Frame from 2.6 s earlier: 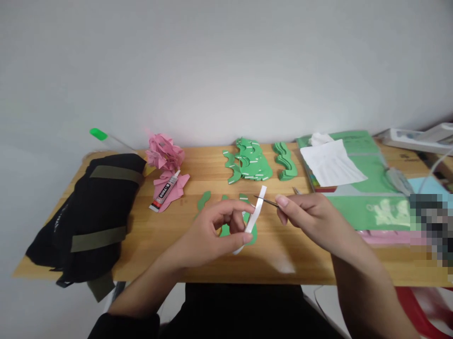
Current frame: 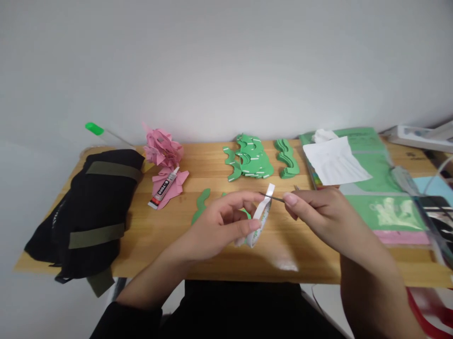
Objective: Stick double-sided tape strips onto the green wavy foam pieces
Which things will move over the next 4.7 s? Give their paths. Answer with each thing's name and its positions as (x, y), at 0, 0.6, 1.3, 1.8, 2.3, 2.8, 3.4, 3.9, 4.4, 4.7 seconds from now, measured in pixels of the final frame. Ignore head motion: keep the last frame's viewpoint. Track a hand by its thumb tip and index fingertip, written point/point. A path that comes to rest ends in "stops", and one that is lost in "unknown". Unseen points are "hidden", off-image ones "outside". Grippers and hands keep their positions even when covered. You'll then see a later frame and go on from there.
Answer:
blue-handled thread snips: (279, 200) (285, 190) (278, 215) (278, 216) (272, 199) (277, 196) (277, 197) (268, 226) (266, 233) (265, 235)
white double-sided tape roll: (259, 220) (217, 155) (203, 156) stops
small white tape piece: hidden (268, 177) (259, 197) (262, 200) (264, 174) (268, 179) (268, 187) (255, 220) (254, 228) (253, 229)
left hand: (265, 222)/(268, 205) (215, 164)/(221, 149) (256, 194)/(252, 200) (259, 201)/(255, 203) (263, 179)/(260, 181) (267, 182)/(265, 184) (269, 190)/(258, 192) (252, 215)/(260, 182) (252, 222)/(256, 187) (252, 226)/(253, 193)
right hand: (280, 195)/(310, 223) (284, 189)/(289, 203) (274, 220)/(293, 217) (276, 223)/(294, 221) (282, 195)/(264, 215) (285, 192)/(270, 217) (284, 196)/(271, 221) (266, 226)/(272, 239) (264, 233)/(274, 246) (263, 235)/(274, 250)

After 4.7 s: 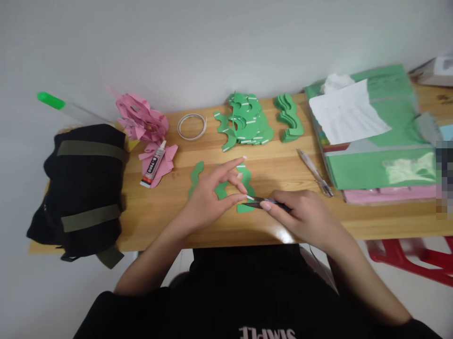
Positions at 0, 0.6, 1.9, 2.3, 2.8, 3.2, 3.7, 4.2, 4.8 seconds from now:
blue-handled thread snips: (263, 203) (281, 197) (297, 215) (291, 228) (281, 212) (288, 201) (282, 187) (278, 184) (273, 184)
green wavy foam piece: (246, 186) (246, 186) (246, 222) (249, 224) (252, 221) (261, 210) (263, 208) (258, 205) (260, 206)
small white tape piece: (250, 198) (250, 200) (278, 208) (273, 221) (270, 211) (267, 203) (264, 194) stops
left hand: (248, 195)/(249, 159) (247, 198)/(239, 168) (254, 250)/(255, 237) (241, 240)/(244, 224) (233, 230)/(232, 222) (231, 219)/(254, 203) (256, 226)/(259, 196) stops
right hand: (261, 203)/(274, 217) (263, 206)/(263, 198) (281, 214)/(280, 205) (275, 228)/(275, 216) (267, 214)/(267, 202) (274, 204)/(271, 199) (262, 192)/(271, 200) (263, 193)/(267, 200) (268, 193)/(268, 203)

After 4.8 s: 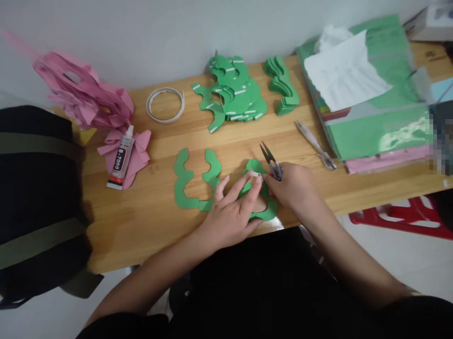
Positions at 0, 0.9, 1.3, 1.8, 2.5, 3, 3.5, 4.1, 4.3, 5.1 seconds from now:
blue-handled thread snips: (273, 164) (265, 164) (263, 165) (288, 183) (282, 193) (328, 197) (338, 197) (333, 203) (329, 206) (285, 193)
green wavy foam piece: (263, 190) (254, 182) (253, 185) (262, 190) stops
small white tape piece: hidden hidden hidden hidden hidden (306, 214) (326, 287) (309, 286) hidden hidden
left hand: (262, 216)/(260, 176) (259, 215)/(260, 174) (259, 214)/(260, 174) (261, 217)/(260, 174) (263, 217)/(252, 165) (291, 267)/(258, 169) (308, 301)/(311, 212) (305, 301)/(313, 220) (287, 266)/(289, 218) (266, 234)/(266, 214)
right hand: (268, 176)/(269, 187) (265, 174)/(270, 181) (265, 175)/(270, 183) (280, 184)/(275, 173) (279, 192)/(269, 179) (302, 205)/(291, 208) (310, 203)/(301, 209) (298, 213)/(301, 216) (300, 215)/(305, 219) (276, 201)/(279, 212)

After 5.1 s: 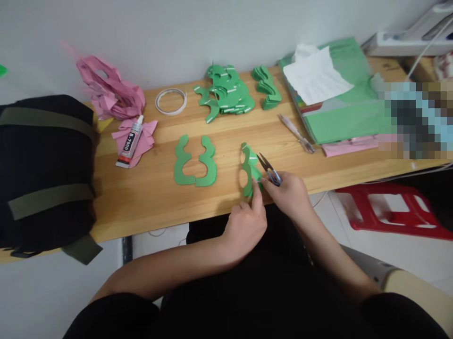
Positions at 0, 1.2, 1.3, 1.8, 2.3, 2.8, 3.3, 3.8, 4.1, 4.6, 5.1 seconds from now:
blue-handled thread snips: (270, 171) (306, 172) (305, 168) (309, 161) (299, 165) (277, 165) (276, 157) (272, 158) (283, 157) (279, 173) (276, 180)
small white tape piece: hidden (272, 184) (270, 181) (273, 174) (274, 169) (265, 135) (266, 138) (263, 142) (262, 154) (262, 161) (259, 171)
left hand: (256, 211)/(256, 194) (254, 187)/(249, 147) (253, 185)/(250, 154) (261, 173)/(266, 174) (269, 169)/(271, 173) (264, 140)/(263, 144) (264, 143)/(266, 145) (262, 145)/(262, 148) (262, 150)/(259, 155) (256, 158)/(254, 117) (255, 167)/(251, 127)
right hand: (263, 180)/(267, 189) (273, 183)/(273, 188) (271, 182)/(271, 188) (277, 173)/(275, 182) (287, 167)/(281, 147) (289, 167)/(267, 188) (284, 159)/(270, 182) (281, 159)/(272, 186) (293, 155)/(277, 181) (282, 173)/(278, 181) (277, 180)/(278, 188)

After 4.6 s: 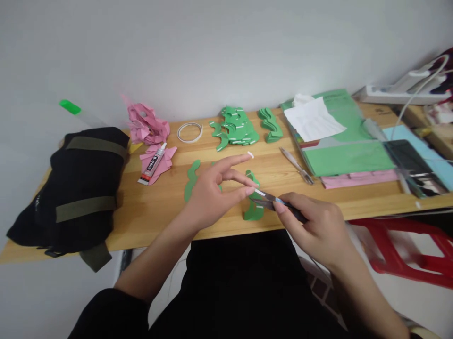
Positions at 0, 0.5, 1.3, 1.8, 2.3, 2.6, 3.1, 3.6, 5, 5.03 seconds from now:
blue-handled thread snips: (275, 202) (273, 209) (273, 213) (288, 189) (291, 192) (292, 187) (265, 190) (262, 192) (261, 214) (261, 215)
small white tape piece: (259, 192) (257, 199) (254, 198) (263, 202) (269, 200) (273, 193) (254, 195) hidden (253, 195) (253, 195)
left hand: (254, 189)/(254, 157) (254, 196)/(252, 163) (252, 196)/(245, 172) (255, 204)/(263, 180) (250, 204)/(241, 167) (252, 215)/(253, 176) (252, 215)/(248, 177) (251, 214)/(253, 183) (242, 232)/(247, 224) (243, 232)/(247, 224)
right hand: (276, 204)/(275, 210) (273, 209)/(276, 216) (275, 209)/(280, 227) (271, 198)/(267, 199) (271, 200)/(273, 205) (275, 193)/(278, 200) (259, 194)/(258, 200) (258, 196)/(258, 202) (256, 218)/(257, 225) (256, 218)/(257, 225)

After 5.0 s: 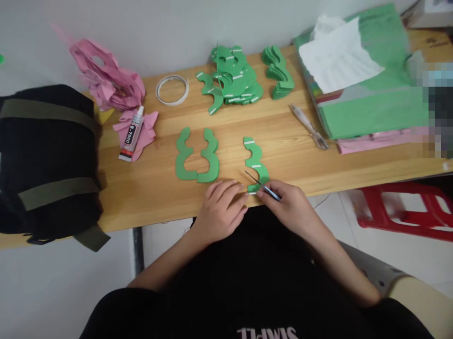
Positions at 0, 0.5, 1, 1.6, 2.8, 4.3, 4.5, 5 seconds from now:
blue-handled thread snips: (265, 187) (261, 188) (272, 182) (309, 155) (293, 87) (256, 75) (232, 119) (215, 125)
green wavy foam piece: (256, 165) (256, 165) (254, 168) (249, 163) (219, 86) stops
left hand: (244, 206)/(249, 198) (245, 207)/(250, 195) (247, 203)/(249, 194) (252, 173)/(246, 170) outside (207, 107)/(212, 102) (203, 154)/(202, 147) (226, 183)/(214, 153)
right hand: (259, 191)/(259, 198) (259, 191)/(257, 195) (266, 186)/(272, 192) (296, 159)/(286, 166) (279, 83)/(271, 108) (241, 86)/(239, 95) (225, 125)/(233, 135) (212, 137)/(220, 143)

